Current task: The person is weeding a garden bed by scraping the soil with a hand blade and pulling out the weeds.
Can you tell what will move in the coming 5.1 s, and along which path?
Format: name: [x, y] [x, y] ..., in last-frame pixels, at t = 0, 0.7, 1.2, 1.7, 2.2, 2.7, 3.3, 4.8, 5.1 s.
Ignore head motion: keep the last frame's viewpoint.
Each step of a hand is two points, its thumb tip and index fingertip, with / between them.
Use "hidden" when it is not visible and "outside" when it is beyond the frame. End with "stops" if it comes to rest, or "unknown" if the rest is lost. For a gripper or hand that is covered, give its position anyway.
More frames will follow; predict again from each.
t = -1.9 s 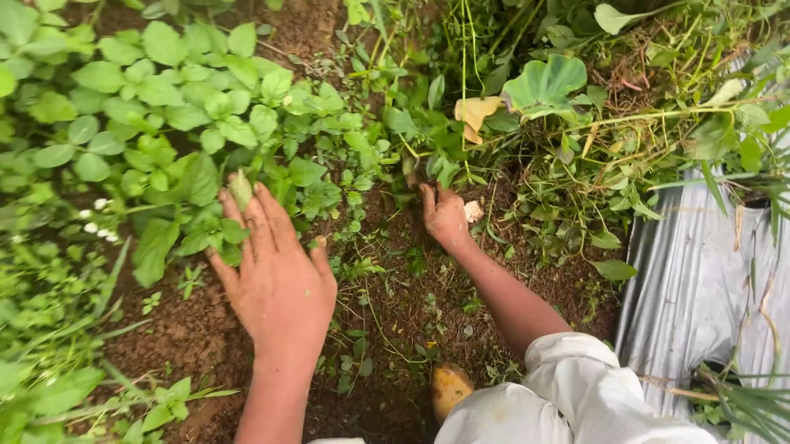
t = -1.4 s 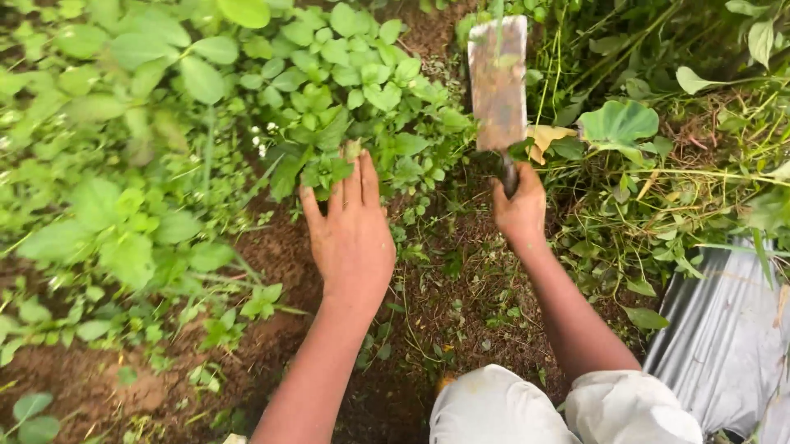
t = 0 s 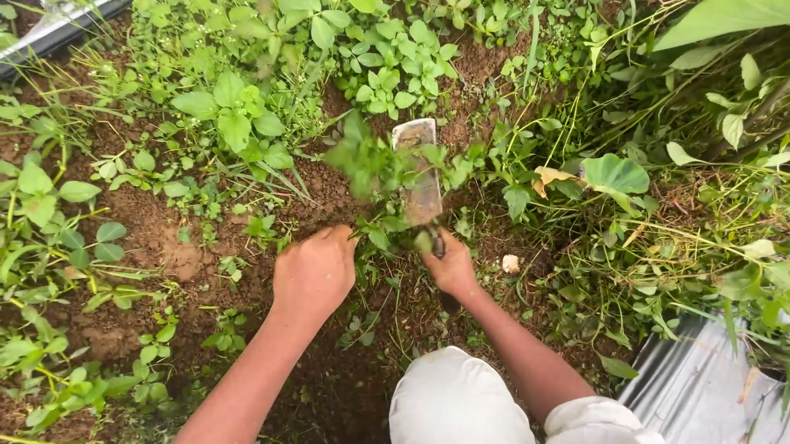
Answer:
cleaver-like hand blade with dark handle: [422, 195] [437, 194] [448, 123] [434, 92] [408, 70] [362, 85] [352, 80] [293, 135] [273, 108]
leafy weed sprig: [377, 179] [364, 217] [379, 262] stops
left hand: [348, 246]/[346, 243] [316, 254]/[315, 252] unknown
right hand: [430, 258]/[429, 249] [419, 259]/[422, 252] [451, 184]/[450, 178] [441, 158]/[440, 153] [422, 153]/[408, 144] [386, 155]/[384, 153] [361, 163]/[358, 157] [339, 211]/[337, 186] [335, 187]/[335, 188]

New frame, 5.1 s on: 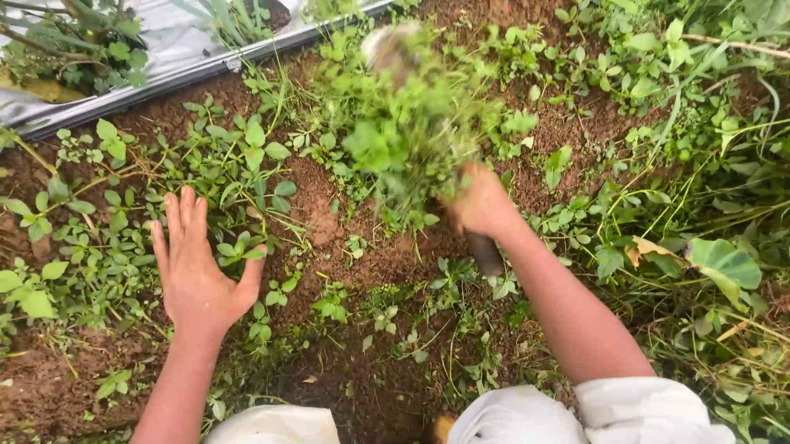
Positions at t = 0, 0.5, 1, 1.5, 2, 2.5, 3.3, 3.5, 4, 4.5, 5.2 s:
cleaver-like hand blade with dark handle: [426, 123] [404, 128] [467, 138] [562, 107] [506, 102] [526, 85] [446, 142] [452, 147] [447, 133] [409, 135] [400, 123]
left hand: [257, 246]/[199, 193] [266, 248]/[227, 201] [368, 217]/[346, 163] [380, 195]/[390, 188] [380, 183]/[387, 182] [371, 172]/[380, 159] [380, 174]/[380, 178] [373, 177]/[375, 180] [373, 185]/[375, 189] [378, 205]/[380, 207] [249, 233]/[267, 218]
right hand: [455, 201]/[456, 201] [433, 204]/[437, 198] [463, 225]/[468, 221] [534, 181]/[547, 173] [506, 173]/[507, 168] [509, 172]/[515, 167] [452, 228]/[452, 224] [449, 237]/[453, 233] [447, 234]/[452, 230] [442, 234]/[456, 231] [404, 225]/[408, 216]

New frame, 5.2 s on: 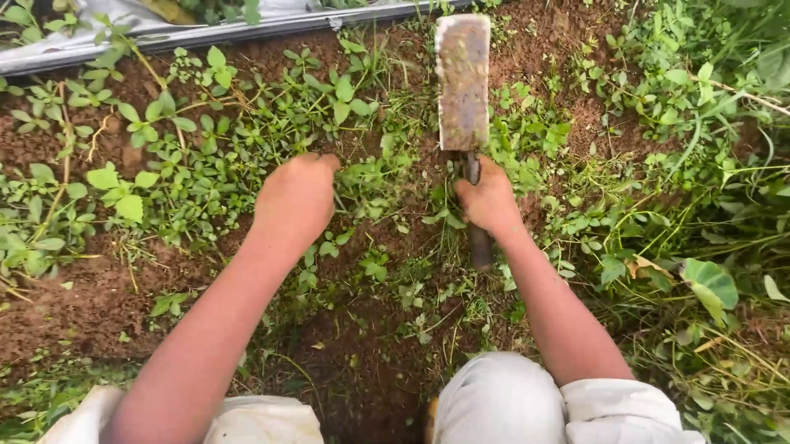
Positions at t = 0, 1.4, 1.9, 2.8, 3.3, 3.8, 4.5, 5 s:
cleaver-like hand blade with dark handle: [465, 109] [422, 106] [394, 107] [356, 148] [354, 154] [351, 153] [327, 172] [322, 190]
left hand: [316, 187]/[332, 176] [308, 196]/[297, 202] [310, 192]/[302, 201] [303, 189]/[297, 194] [305, 201]/[299, 199] [193, 220]/[164, 196] [213, 228]/[130, 179] [206, 229]/[125, 178]
right hand: [452, 204]/[455, 197] [437, 185]/[434, 182] [416, 191]/[414, 186] [371, 203]/[377, 226] [350, 214]/[358, 228] [339, 226]/[351, 240] [335, 240]/[343, 249] [345, 251]/[353, 258]

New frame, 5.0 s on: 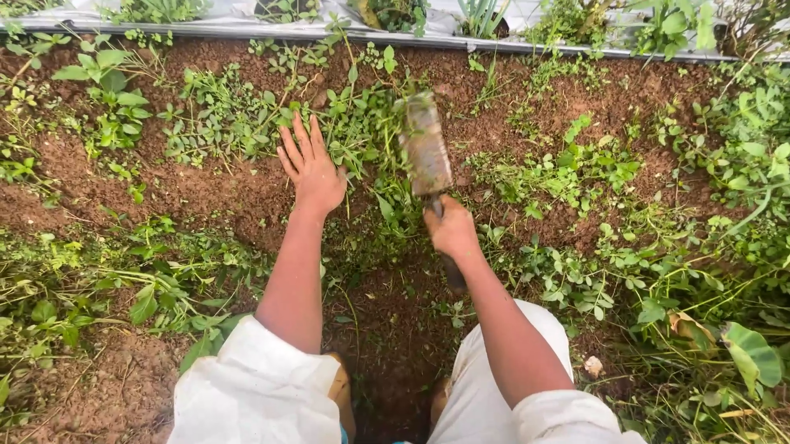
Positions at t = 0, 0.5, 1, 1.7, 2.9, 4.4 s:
cleaver-like hand blade with dark handle: [428, 162] [410, 135] [413, 131] [418, 120] [369, 129] [400, 181]
small bunch of grass and weeds: hidden hidden hidden hidden [290, 141] [304, 155]
left hand: [341, 167]/[311, 116] [313, 147]/[303, 116] [279, 139]/[267, 118] [274, 143]/[279, 124] [279, 145]/[275, 143] [308, 152]/[296, 142]
right hand: [430, 211]/[434, 219] [410, 186]/[410, 193] [408, 183]/[416, 180] [405, 178]/[405, 184] [384, 197]/[388, 196] [405, 235]/[409, 231]

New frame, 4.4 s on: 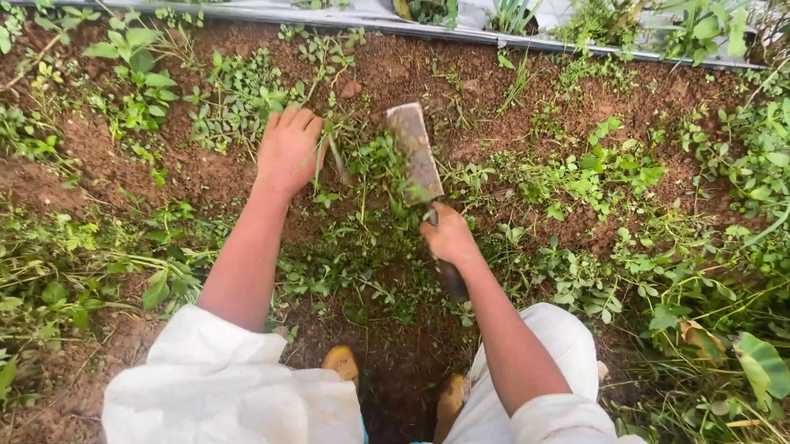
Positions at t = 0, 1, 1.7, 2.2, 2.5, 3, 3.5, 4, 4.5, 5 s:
cleaver-like hand blade with dark handle: [420, 169] [373, 151] [336, 89] [301, 83] [305, 105] [306, 117] [364, 86] [452, 147] [512, 192] [624, 180]
small bunch of grass and weeds: [326, 138] [201, 117] [142, 132] [123, 140] [113, 144] [128, 132] [150, 125] [248, 144] [310, 147] [310, 175]
left hand: [330, 135]/[318, 124] [202, 133]/[177, 116] [146, 136]/[108, 133] [134, 138]/[96, 131] [125, 139]/[88, 127] [140, 136]/[111, 121] [160, 140]/[132, 123] [243, 146]/[235, 131] [304, 144]/[297, 131] [315, 187]/[311, 147]
right hand: [423, 224]/[426, 221] [395, 206]/[397, 208] [357, 161]/[362, 150] [329, 164]/[332, 157] [342, 172]/[347, 165] [347, 179]/[352, 164] [374, 152]/[375, 155] [469, 196]/[471, 185] [527, 246]/[532, 242] [594, 223]/[597, 215]

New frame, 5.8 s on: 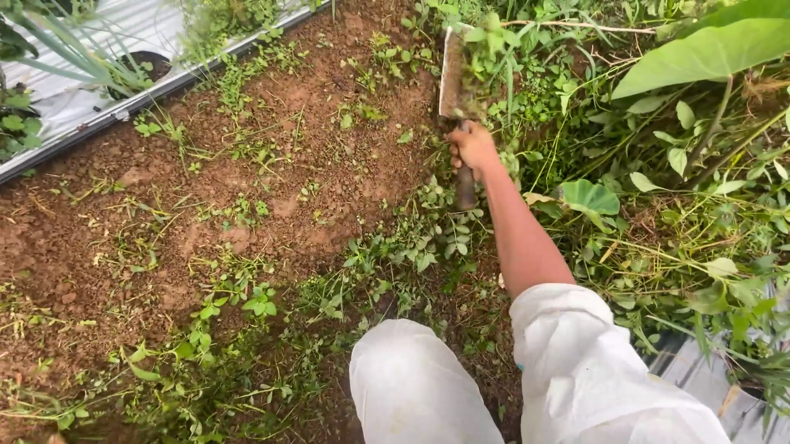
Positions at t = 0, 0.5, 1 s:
cleaver-like hand blade with dark handle: [457, 94] [448, 70] [375, 126]
right hand: [443, 141]/[447, 146] [460, 120]/[462, 120] [408, 182]/[413, 180]

